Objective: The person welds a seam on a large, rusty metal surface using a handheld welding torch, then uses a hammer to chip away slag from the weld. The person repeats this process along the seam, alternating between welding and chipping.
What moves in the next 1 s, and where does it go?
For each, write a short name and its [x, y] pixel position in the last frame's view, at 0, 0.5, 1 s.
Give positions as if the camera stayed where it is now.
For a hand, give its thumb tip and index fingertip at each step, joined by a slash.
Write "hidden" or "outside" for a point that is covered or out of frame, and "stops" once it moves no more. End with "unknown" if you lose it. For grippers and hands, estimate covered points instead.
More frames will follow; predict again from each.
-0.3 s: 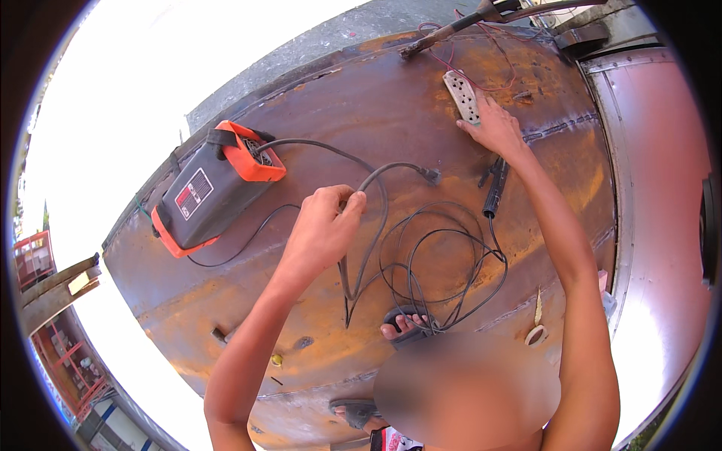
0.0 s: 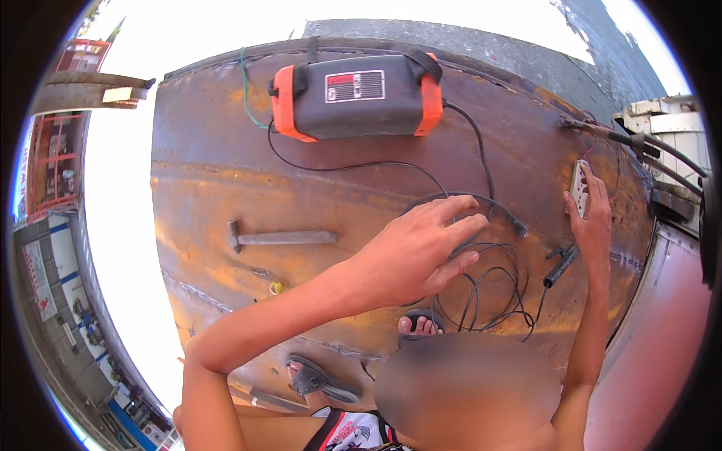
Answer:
white power strip: [580, 187] [509, 320] hidden
left hand: [468, 258]/[476, 221] [146, 362]/[141, 346] [188, 367]/[187, 365]
right hand: [572, 194]/[586, 166] [283, 84]/[250, 65] [152, 303]/[146, 305]

